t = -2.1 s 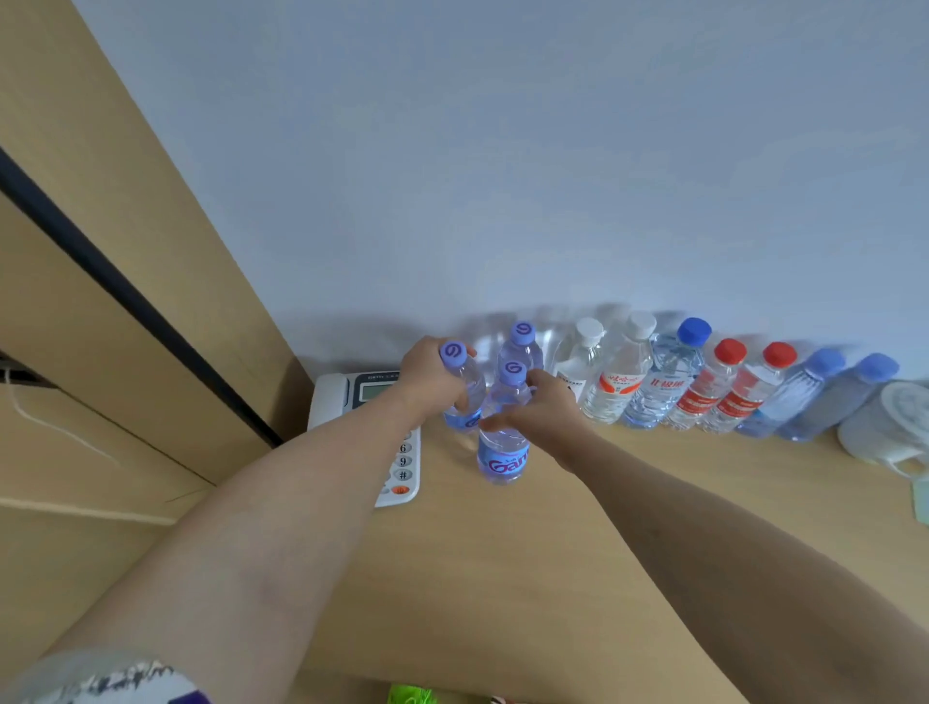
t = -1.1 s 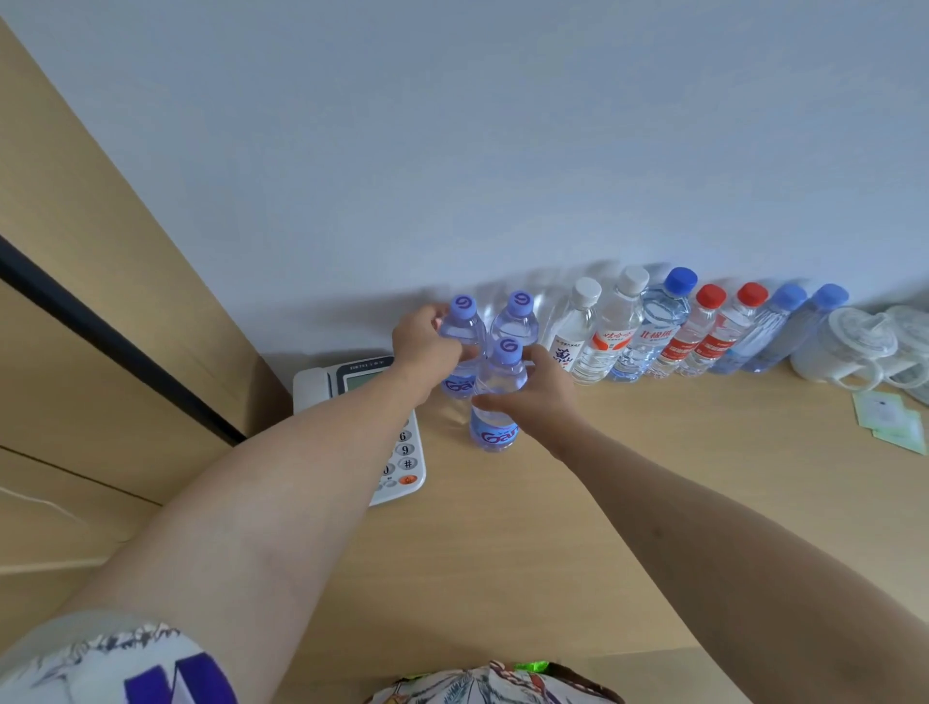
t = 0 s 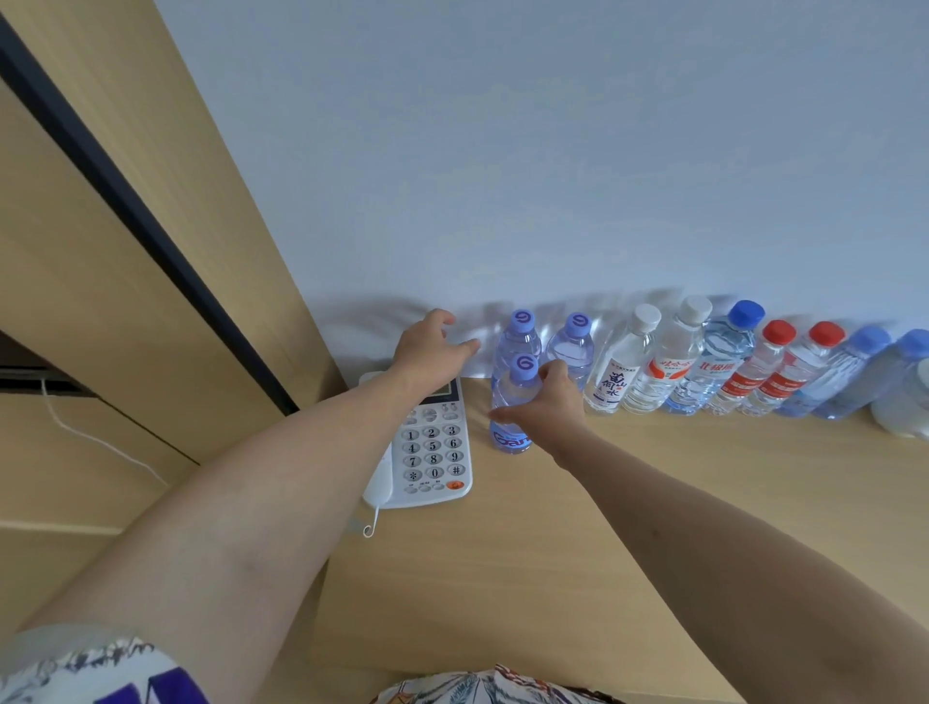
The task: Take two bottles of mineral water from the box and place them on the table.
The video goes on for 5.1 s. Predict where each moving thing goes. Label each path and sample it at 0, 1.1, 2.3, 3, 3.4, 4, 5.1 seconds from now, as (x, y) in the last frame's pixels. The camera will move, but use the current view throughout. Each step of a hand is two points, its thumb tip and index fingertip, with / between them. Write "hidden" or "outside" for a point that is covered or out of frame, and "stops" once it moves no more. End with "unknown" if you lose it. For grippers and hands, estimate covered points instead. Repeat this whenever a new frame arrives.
purple-capped Ganten water bottle: (515, 405) (543, 426) hidden hidden hidden hidden hidden
left hand: (476, 339)/(451, 320) outside unknown
right hand: (487, 415)/(533, 382) outside unknown

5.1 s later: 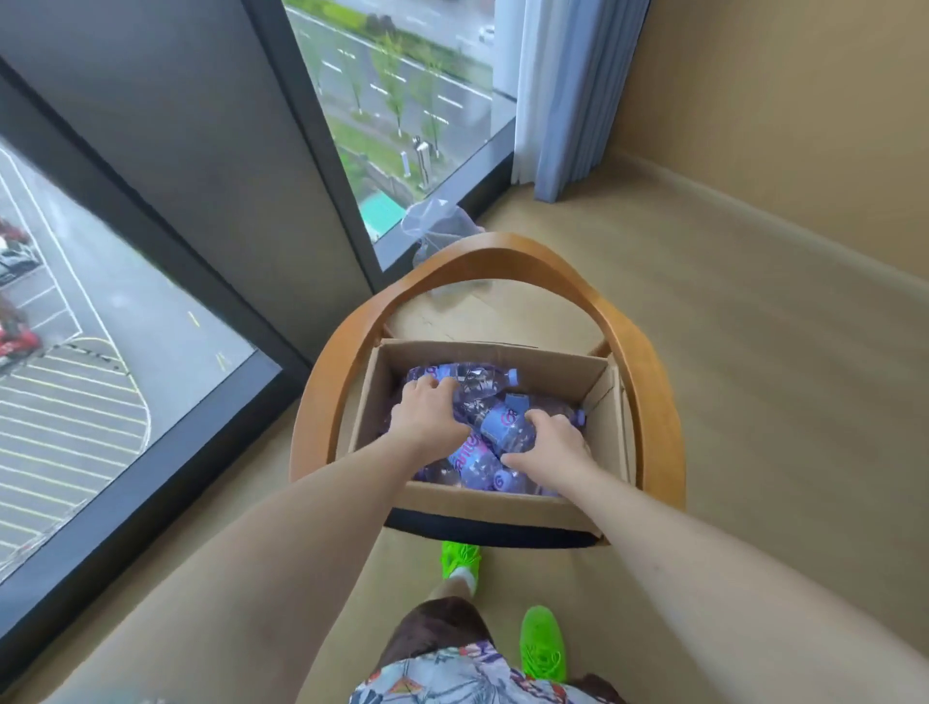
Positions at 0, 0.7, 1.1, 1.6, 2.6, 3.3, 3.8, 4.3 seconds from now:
purple-capped Ganten water bottle: (464, 380) (468, 380) (471, 391) (437, 397) outside hidden hidden hidden
purple-capped Ganten water bottle: (508, 428) (499, 426) (500, 422) (507, 409) outside hidden hidden hidden
left hand: (460, 425)/(451, 387) (445, 408)/(452, 372) (456, 418)/(458, 379) (456, 408)/(432, 390) outside unknown
right hand: (499, 455)/(528, 418) (490, 438)/(505, 412) (487, 438)/(507, 429) (495, 432)/(508, 423) outside unknown

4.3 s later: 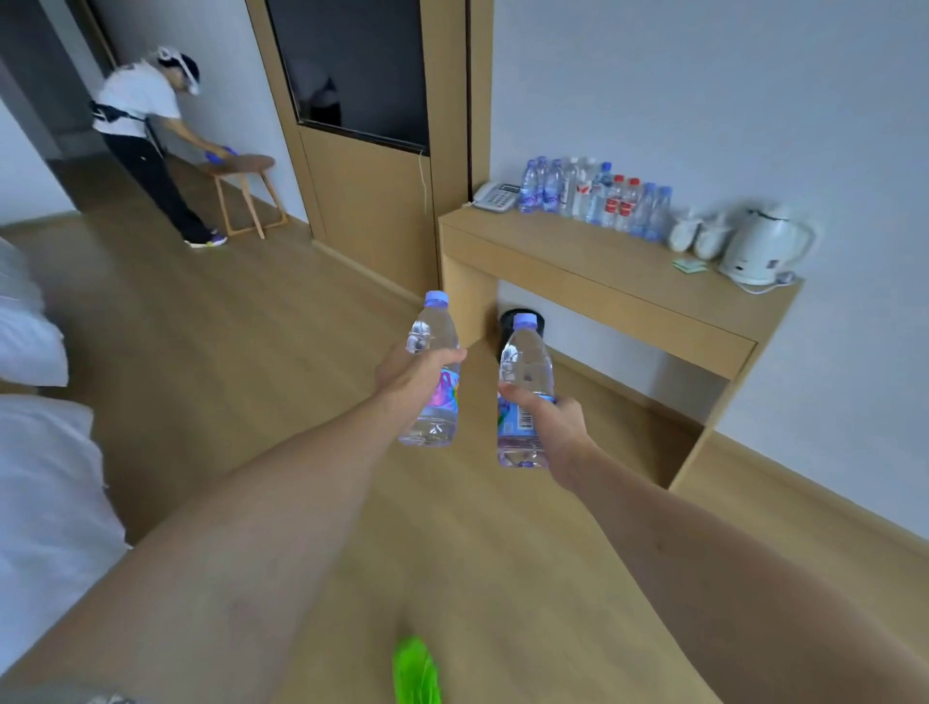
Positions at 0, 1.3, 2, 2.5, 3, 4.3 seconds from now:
purple-capped Ganten water bottle: (431, 370) (441, 187) (479, 164) (507, 170) (534, 183) (534, 177)
purple-capped Ganten water bottle: (524, 392) (480, 192) (503, 168) (531, 167) (560, 192) (553, 191)
left hand: (464, 348)/(438, 356) (456, 176)/(449, 189) (493, 148)/(488, 163) (522, 165)/(520, 169) (546, 189)/(540, 181) (540, 186)/(539, 174)
right hand: (496, 389)/(509, 401) (466, 180)/(475, 194) (493, 160)/(500, 175) (522, 164)/(537, 171) (546, 195)/(564, 190) (546, 189)/(559, 187)

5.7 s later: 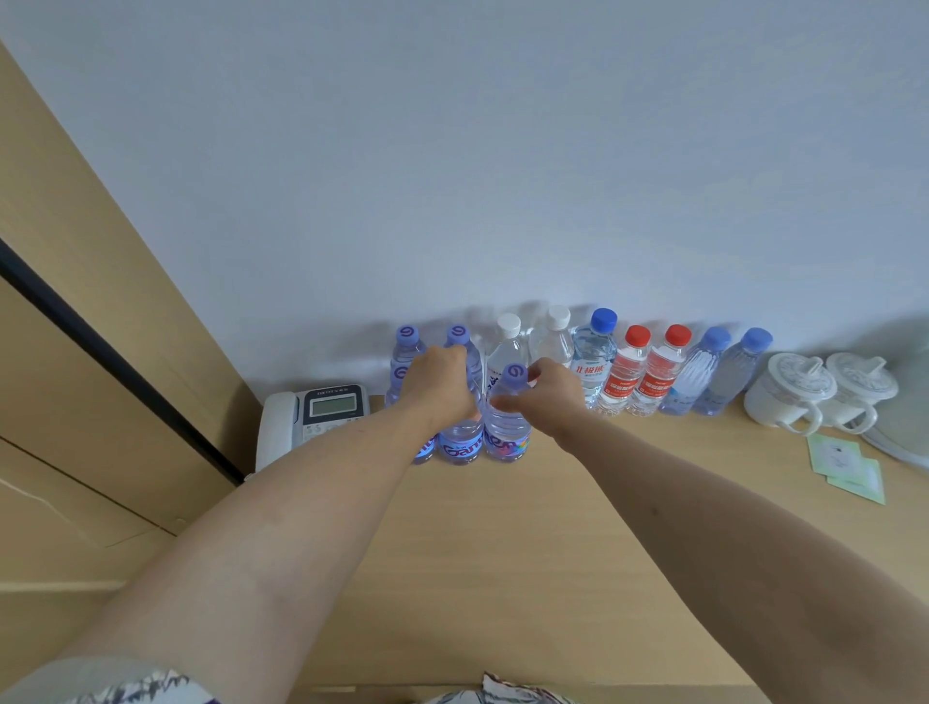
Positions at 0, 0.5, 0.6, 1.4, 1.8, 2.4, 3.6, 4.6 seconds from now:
purple-capped Ganten water bottle: (508, 415) (509, 416) (510, 416) (513, 425) (500, 466) hidden hidden hidden
left hand: (469, 405)/(458, 381) (472, 403)/(462, 376) (472, 404)/(462, 376) (472, 390)/(469, 359) (551, 436)/(561, 392) outside unknown
right hand: (493, 400)/(522, 381) (494, 404)/(519, 377) (495, 402)/(522, 377) (514, 413)/(536, 362) (576, 496)/(622, 424) outside unknown

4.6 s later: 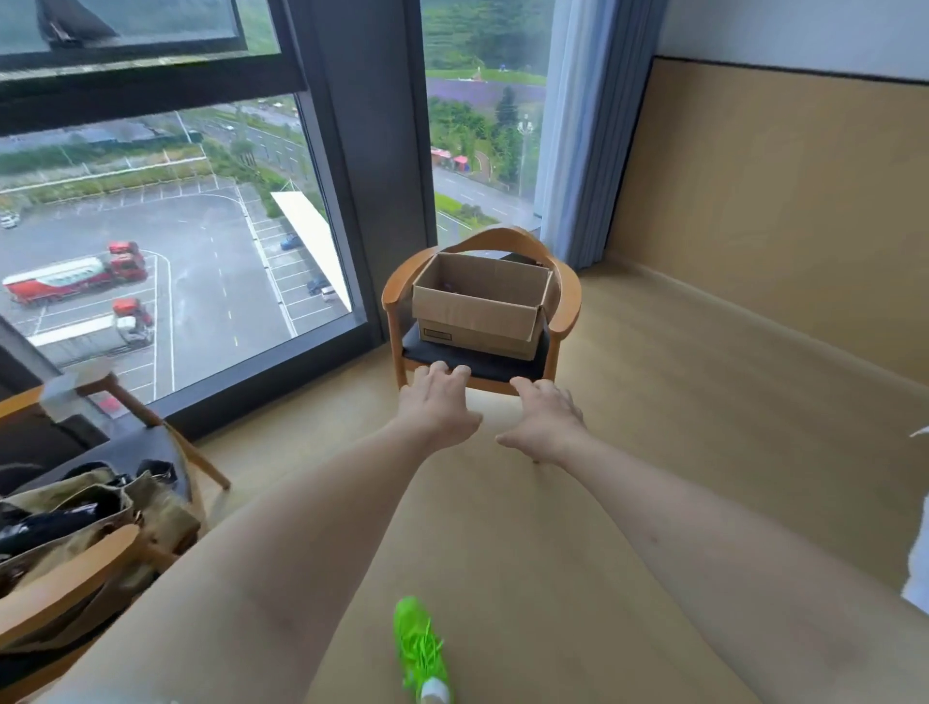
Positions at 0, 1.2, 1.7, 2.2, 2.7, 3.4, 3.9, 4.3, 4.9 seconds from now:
purple-capped Ganten water bottle: hidden (470, 271) (471, 301) (470, 312) (461, 256) (326, 210) (145, 310) outside outside
purple-capped Ganten water bottle: hidden hidden (503, 314) (509, 319) (488, 249) (367, 203) (196, 277) outside outside
left hand: (479, 415)/(466, 373) (460, 261)/(456, 253) (481, 294)/(461, 294) (483, 302)/(459, 304) (474, 245)/(467, 248) (329, 192)/(320, 201) (122, 280)/(118, 286) outside unknown
right hand: (493, 434)/(512, 380) (482, 271)/(493, 261) (504, 311)/(503, 310) (502, 326)/(500, 322) (476, 245)/(487, 253) (346, 190)/(349, 196) (156, 268)/(157, 274) outside outside

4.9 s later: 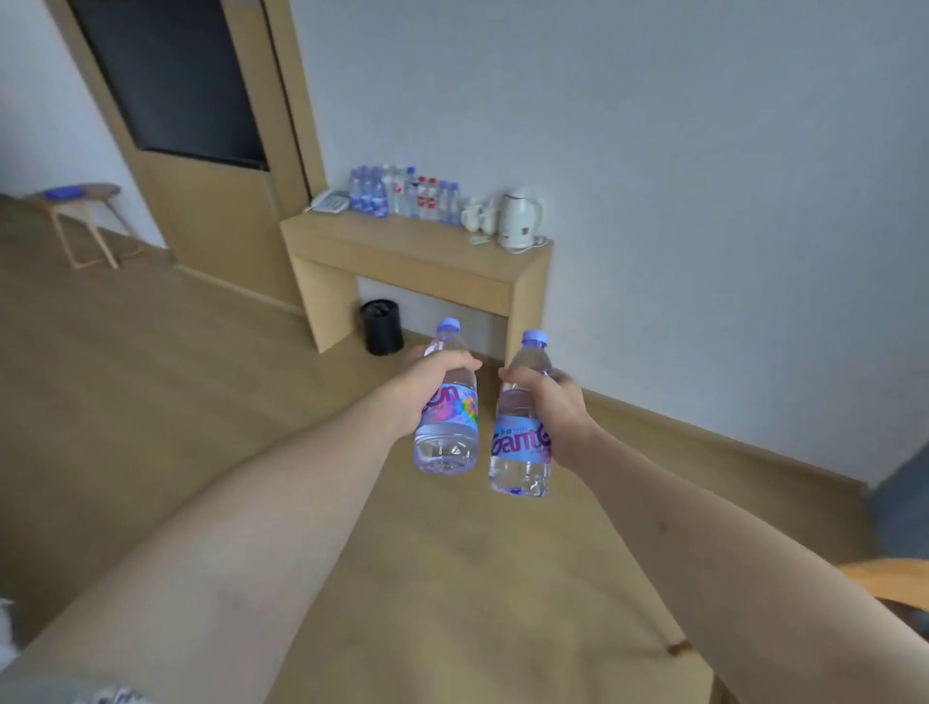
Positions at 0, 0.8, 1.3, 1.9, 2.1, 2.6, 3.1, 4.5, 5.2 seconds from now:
purple-capped Ganten water bottle: (447, 401) (348, 275) (349, 231) (360, 206) (366, 198) (383, 193) (392, 192) (384, 187) (383, 188)
purple-capped Ganten water bottle: (524, 417) (385, 278) (381, 232) (385, 203) (389, 195) (400, 195) (405, 197) (397, 192) (396, 192)
left hand: (482, 368)/(455, 362) (365, 252)/(362, 260) (361, 210)/(357, 218) (369, 183)/(368, 197) (376, 178)/(376, 189) (393, 181)/(390, 185) (402, 186)/(398, 187) (396, 188)/(390, 182) (397, 173)/(401, 172)
right hand: (497, 377)/(515, 379) (369, 253)/(387, 262) (367, 214)/(379, 223) (375, 190)/(383, 197) (381, 186)/(388, 191) (395, 192)/(402, 191) (399, 198)/(407, 193) (399, 196)/(406, 189) (400, 189)/(413, 177)

